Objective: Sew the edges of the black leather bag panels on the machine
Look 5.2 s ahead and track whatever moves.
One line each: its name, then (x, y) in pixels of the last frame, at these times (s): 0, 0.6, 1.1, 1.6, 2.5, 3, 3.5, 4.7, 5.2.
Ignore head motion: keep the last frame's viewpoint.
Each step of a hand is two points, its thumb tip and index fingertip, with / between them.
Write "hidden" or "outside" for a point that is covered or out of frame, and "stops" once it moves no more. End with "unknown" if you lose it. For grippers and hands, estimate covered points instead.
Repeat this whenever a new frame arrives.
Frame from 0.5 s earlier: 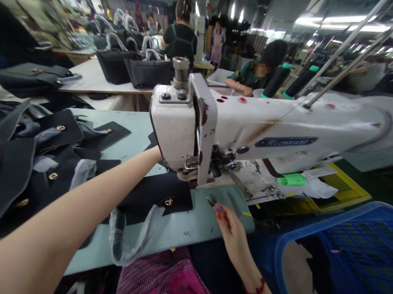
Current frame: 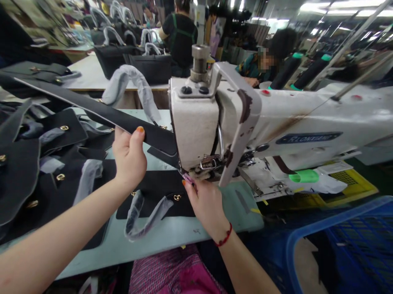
black leather panel with wrapped handle: (154, 194) (154, 194) (152, 203) (128, 215) (136, 206) (140, 208) (138, 208) (138, 202) (142, 194)
black leather panel with wrapped handle: (111, 117) (161, 155) (161, 155) (161, 155) (161, 155) (161, 155) (161, 155) (161, 155) hidden
pink thread snips: (187, 178) (219, 195) (224, 199) stops
left hand: (137, 127)/(145, 131) (164, 247)/(178, 245) (169, 204)/(176, 186) (169, 212)/(179, 199) (167, 203)/(173, 192) (170, 198)/(173, 189) (166, 199)/(172, 191) unknown
right hand: (185, 183)/(188, 186) (215, 201)/(215, 192) (192, 200)/(189, 187) (196, 197)/(194, 207) (196, 202)/(194, 211) (199, 211)/(199, 223) (200, 211)/(197, 224) (196, 196)/(192, 215) (194, 186)/(190, 204)

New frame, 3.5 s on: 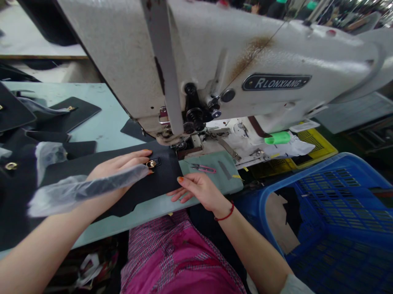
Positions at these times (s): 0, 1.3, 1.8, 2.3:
black leather panel with wrapped handle: (114, 184) (113, 178) (115, 169) (133, 169)
right hand: (177, 177)/(178, 190) (173, 165)/(173, 183) (170, 155)/(170, 174) (169, 150)/(168, 166)

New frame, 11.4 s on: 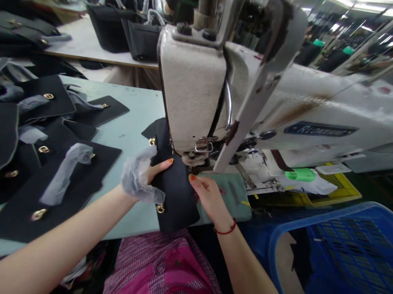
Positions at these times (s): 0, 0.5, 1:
right hand: (189, 178)/(193, 194) (184, 183)/(189, 197) (184, 179)/(184, 193)

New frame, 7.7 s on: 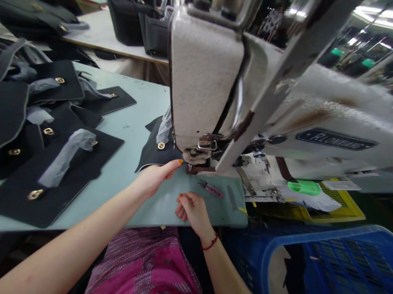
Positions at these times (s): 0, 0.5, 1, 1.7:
black leather panel with wrapped handle: (158, 149) (151, 160) (144, 173) (130, 168)
right hand: (180, 195)/(176, 203) (181, 195)/(177, 203) (196, 185)/(187, 185) (181, 171)/(185, 189)

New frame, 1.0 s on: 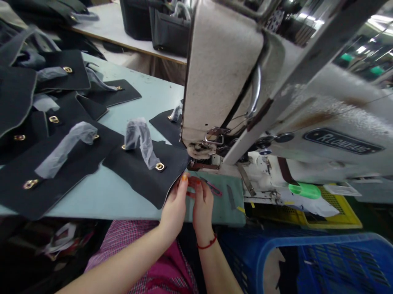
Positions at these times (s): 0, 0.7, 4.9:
black leather panel with wrapped handle: (146, 166) (134, 160) hidden
left hand: (183, 193)/(187, 190) (161, 183)/(179, 151) unknown
right hand: (197, 182)/(188, 182) (183, 166)/(186, 185) (176, 193)/(170, 202)

